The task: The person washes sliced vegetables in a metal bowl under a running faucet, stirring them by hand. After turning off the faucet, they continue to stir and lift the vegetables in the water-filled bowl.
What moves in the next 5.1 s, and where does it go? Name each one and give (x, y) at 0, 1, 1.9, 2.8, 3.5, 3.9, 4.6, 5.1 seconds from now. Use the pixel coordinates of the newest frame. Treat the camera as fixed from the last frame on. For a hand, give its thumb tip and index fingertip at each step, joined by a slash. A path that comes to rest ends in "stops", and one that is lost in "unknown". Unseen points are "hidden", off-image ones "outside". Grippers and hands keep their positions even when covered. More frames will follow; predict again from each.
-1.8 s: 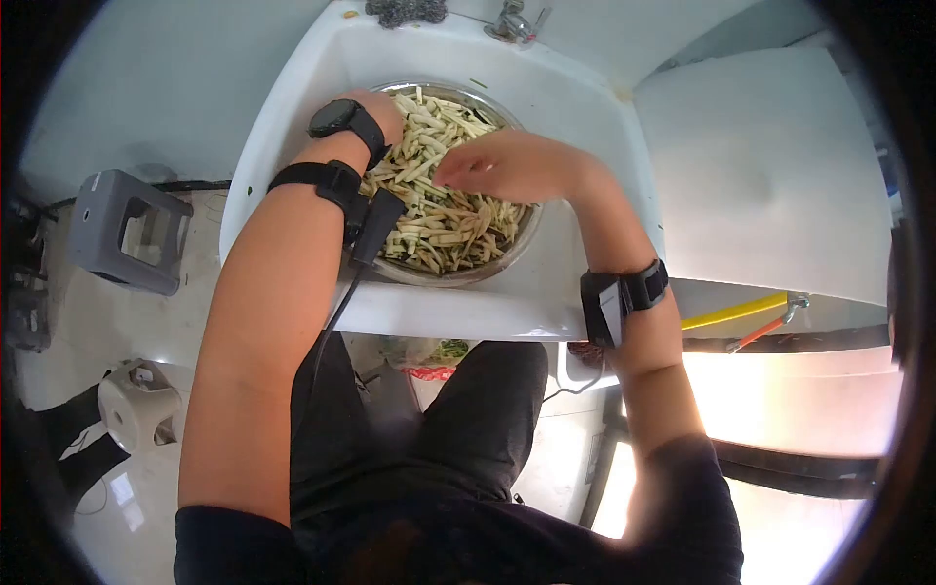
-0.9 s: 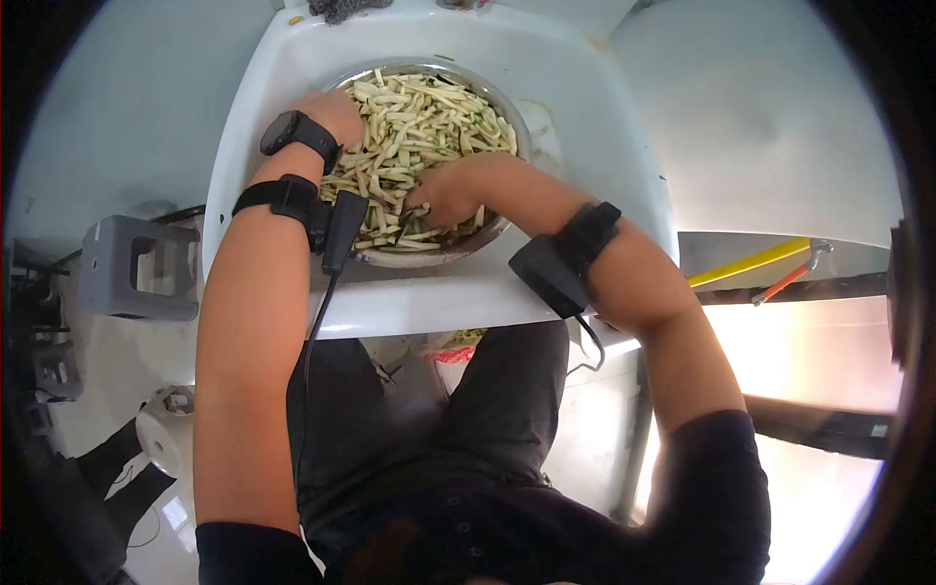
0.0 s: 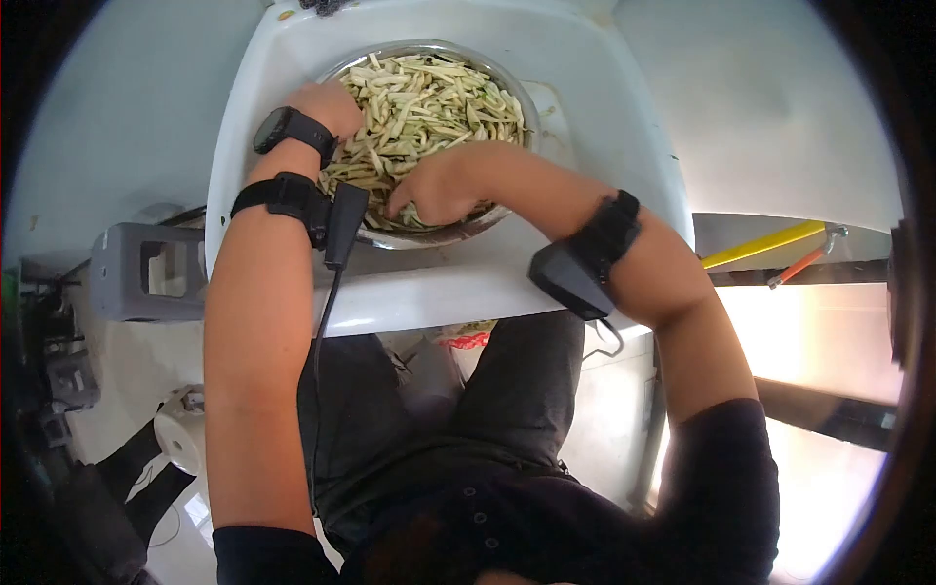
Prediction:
pale green sliced vegetable strips: (429, 142) (415, 134) (405, 137) (400, 135) (407, 120) (421, 139) stops
left hand: (344, 111)/(329, 103) (318, 74)/(314, 87) (242, 67)/(224, 88) (265, 90)/(245, 92) (266, 92)/(251, 95) (269, 92)/(247, 99) (271, 90)/(248, 97) (277, 87)/(246, 100)
right hand: (430, 211)/(395, 214) (401, 193)/(392, 172) (342, 153)/(348, 121) (358, 204)/(337, 186) (360, 180)/(357, 180) (379, 162)/(383, 164) (344, 162)/(361, 174) (343, 174)/(367, 180)

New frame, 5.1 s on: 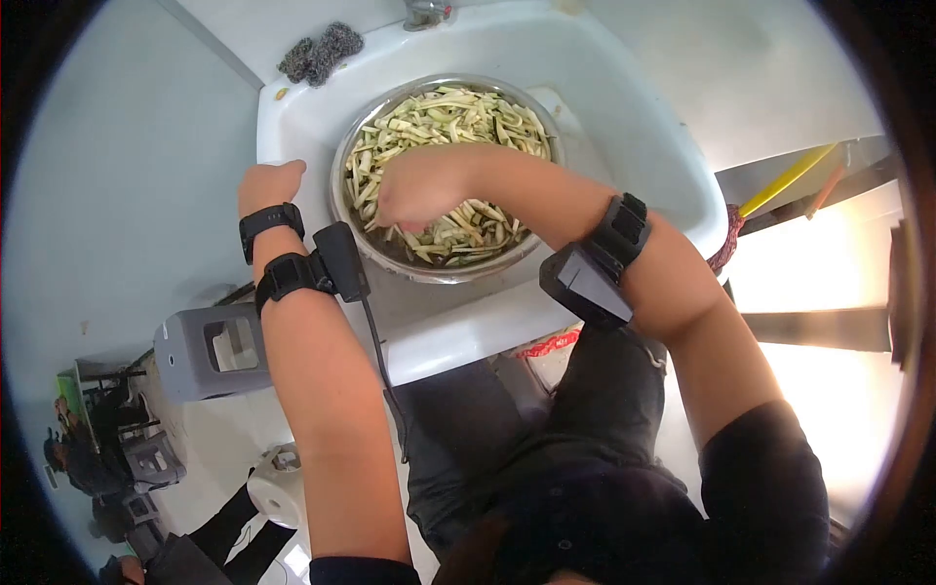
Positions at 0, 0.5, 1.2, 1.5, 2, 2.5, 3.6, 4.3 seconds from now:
right hand: (391, 232)/(413, 230) (361, 187)/(398, 211) (359, 205)/(401, 225) (364, 213)/(404, 220) (367, 226)/(402, 217) (355, 209)/(389, 218) (352, 225)/(391, 236) (354, 168)/(386, 175)

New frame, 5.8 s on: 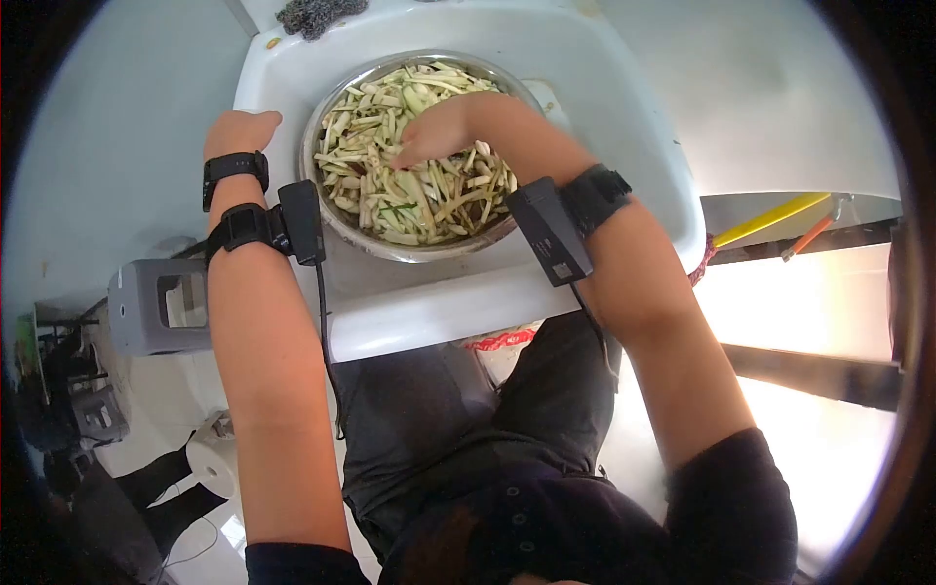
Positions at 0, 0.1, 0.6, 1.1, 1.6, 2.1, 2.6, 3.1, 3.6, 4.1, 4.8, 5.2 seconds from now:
left hand: (270, 121)/(249, 130) (269, 121)/(248, 131) (270, 123)/(251, 131) (262, 121)/(251, 126) (260, 123)/(251, 129) (261, 124)/(253, 128) (261, 124)/(250, 128) (458, 85)/(433, 78) (501, 384)/(501, 364) (498, 400)/(501, 378) (498, 404)/(501, 379) (507, 398)/(508, 375)
right hand: (399, 169)/(410, 142) (394, 170)/(408, 151) (400, 163)/(423, 140) (407, 174)/(419, 166) (410, 170)/(426, 146) (434, 97)/(452, 94) (406, 119)/(440, 125) (457, 119)/(482, 121) (410, 122)/(444, 115) (420, 226)/(436, 228) (424, 240)/(432, 235) (416, 195)/(427, 192)

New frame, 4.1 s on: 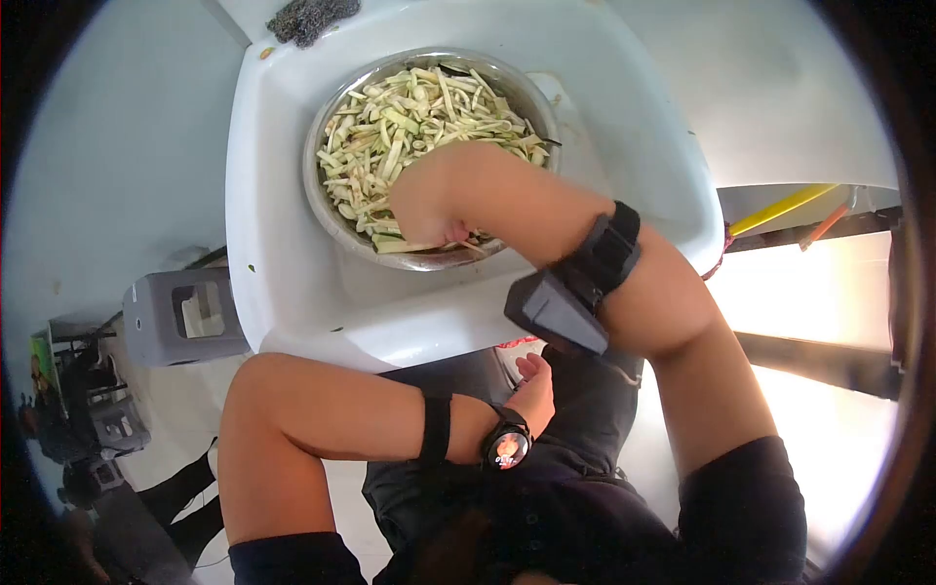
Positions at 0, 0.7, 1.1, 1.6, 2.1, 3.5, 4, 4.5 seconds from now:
right hand: (432, 233)/(449, 233) (438, 248)/(445, 240) (427, 199)/(437, 195) (421, 241)/(437, 235) (427, 209)/(424, 203) (415, 227)/(410, 239) (451, 105)/(432, 99) (442, 147)/(427, 146)

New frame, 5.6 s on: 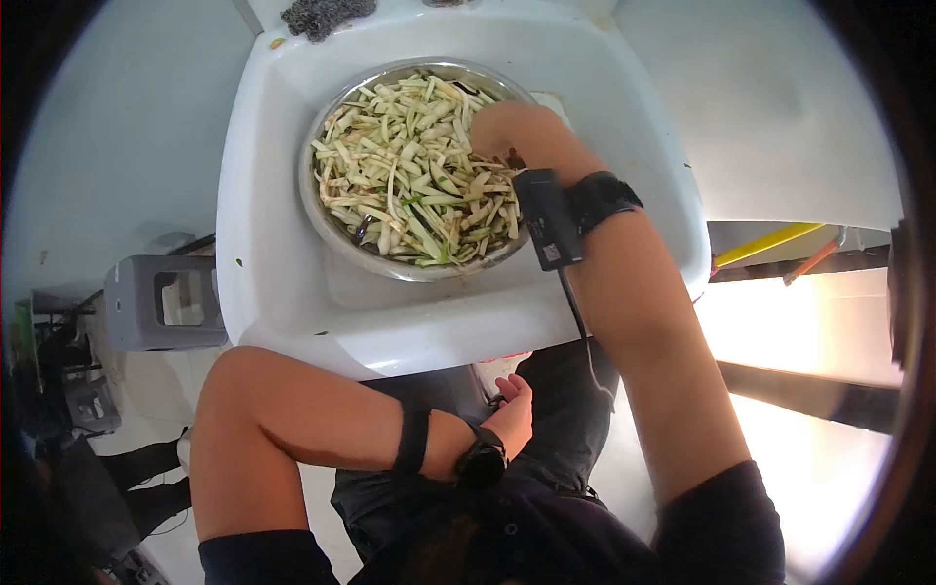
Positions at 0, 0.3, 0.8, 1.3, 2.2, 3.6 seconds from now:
right hand: (495, 147)/(492, 144) (476, 109)/(470, 105) (370, 198)/(359, 183) (387, 154)/(387, 133) (390, 139)/(389, 129) (450, 127)/(455, 109)

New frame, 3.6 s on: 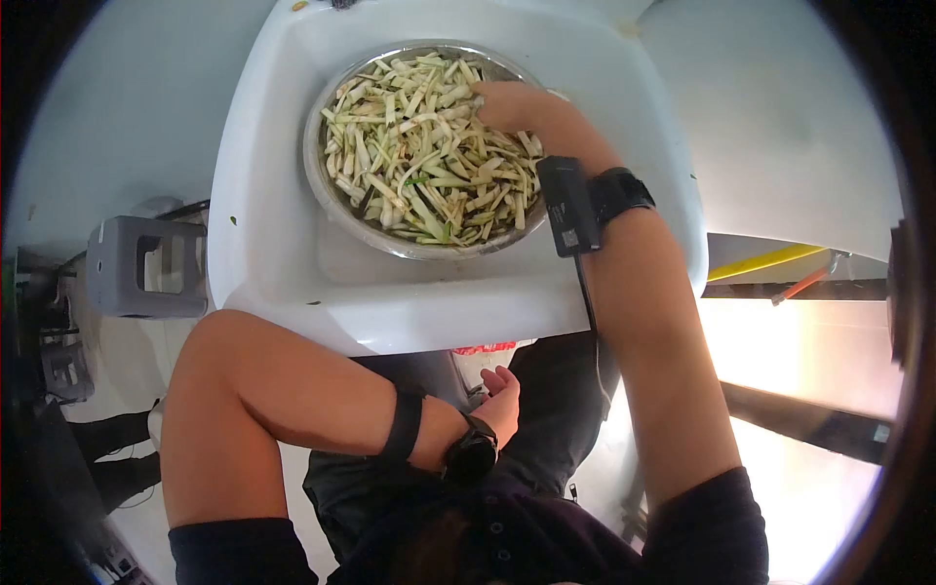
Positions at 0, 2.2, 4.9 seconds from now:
right hand: (465, 111)/(470, 95) (456, 67)/(459, 85) (410, 175)/(435, 192)

